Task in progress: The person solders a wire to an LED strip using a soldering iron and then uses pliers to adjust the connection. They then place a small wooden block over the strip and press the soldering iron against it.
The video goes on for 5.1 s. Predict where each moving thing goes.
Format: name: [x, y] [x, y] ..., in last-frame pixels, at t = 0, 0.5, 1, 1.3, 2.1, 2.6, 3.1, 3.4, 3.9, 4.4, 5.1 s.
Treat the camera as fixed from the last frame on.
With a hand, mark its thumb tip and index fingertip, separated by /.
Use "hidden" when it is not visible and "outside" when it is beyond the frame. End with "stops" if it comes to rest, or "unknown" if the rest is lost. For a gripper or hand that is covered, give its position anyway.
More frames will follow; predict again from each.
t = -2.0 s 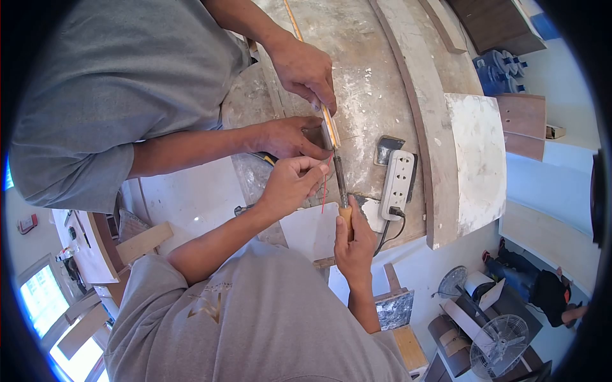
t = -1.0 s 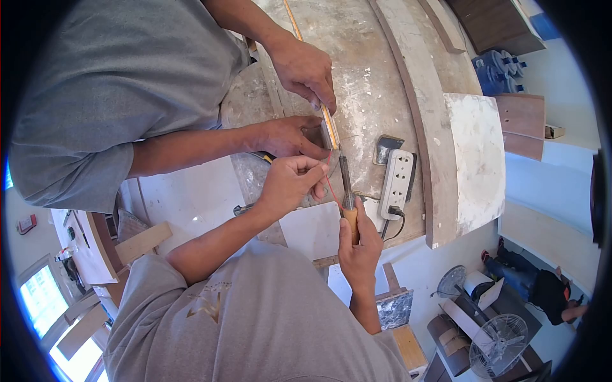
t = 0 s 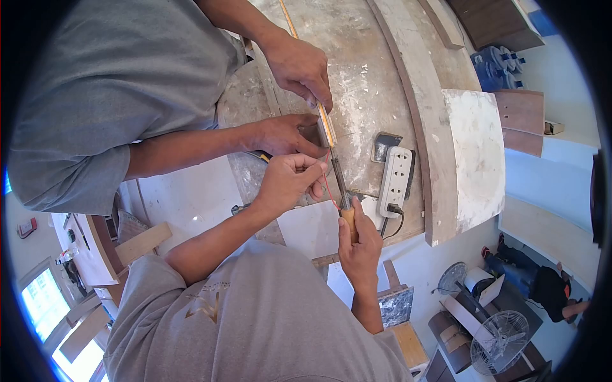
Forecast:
soldering iron with wooden handle: [346, 205] [346, 204] [346, 204] [348, 204] [348, 205] [349, 205] [354, 206] [350, 207] [356, 230] [330, 235] [328, 230]
short red wire: [325, 178] [324, 178] [323, 177] [322, 178] [322, 179] [321, 179] [321, 179] [314, 181] [293, 190] [279, 179] [276, 188]
left hand: [325, 165]/[324, 176] [323, 166]/[323, 173] [322, 168]/[325, 174] [323, 168]/[325, 175] [322, 167]/[325, 175] [323, 167]/[325, 176] [322, 167]/[324, 175] [314, 171]/[316, 176] [296, 180]/[297, 184] [275, 184]/[276, 182] [270, 191]/[270, 187]
right hand: [342, 221]/[356, 197] [342, 221]/[357, 197] [342, 221]/[357, 197] [344, 221]/[357, 196] [344, 223]/[358, 197] [345, 223]/[358, 197] [348, 225]/[363, 200] [346, 225]/[360, 201] [353, 242]/[362, 224] [330, 246]/[340, 232] [328, 248]/[338, 227]

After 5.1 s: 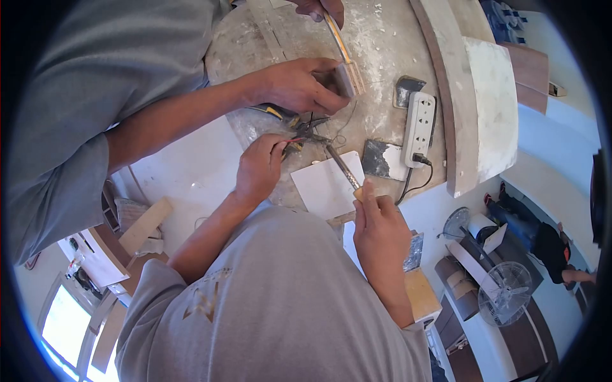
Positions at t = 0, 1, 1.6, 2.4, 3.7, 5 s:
soldering iron with wooden handle: [358, 188] [357, 194] [355, 189] [365, 183] [397, 168] [408, 145]
short red wire: [290, 144] [292, 157] [292, 157] [292, 156] [344, 114] [361, 46]
left hand: [283, 148]/[282, 144] [284, 160]/[284, 155] [284, 161]/[284, 155] [285, 159]/[284, 154] [344, 116]/[344, 128] [355, 51]/[361, 42]
right hand: [360, 209]/[369, 184] [359, 202]/[363, 195] [357, 204]/[366, 186] [372, 205]/[365, 177] [394, 191]/[406, 174] [405, 166]/[412, 151]

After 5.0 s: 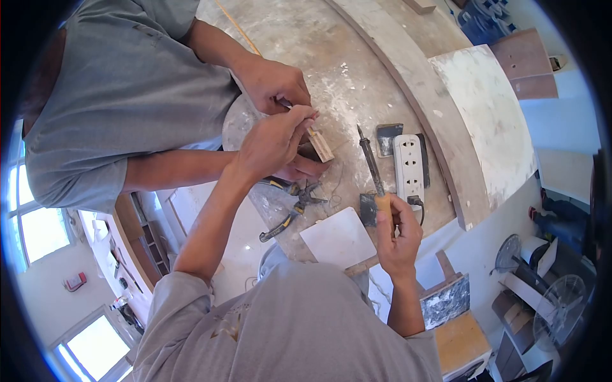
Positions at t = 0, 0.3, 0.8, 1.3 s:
soldering iron with wooden handle: [381, 192] [385, 195] [380, 201] [368, 218]
short red wire: [311, 119] [316, 112] [284, 120] [319, 138]
left hand: [306, 125]/[311, 115] [312, 123]/[311, 114] [291, 138]/[289, 128] [304, 141]/[320, 131]
right hand: [381, 213]/[386, 196] [381, 217]/[389, 200] [378, 223]/[383, 209] [371, 235]/[371, 224]

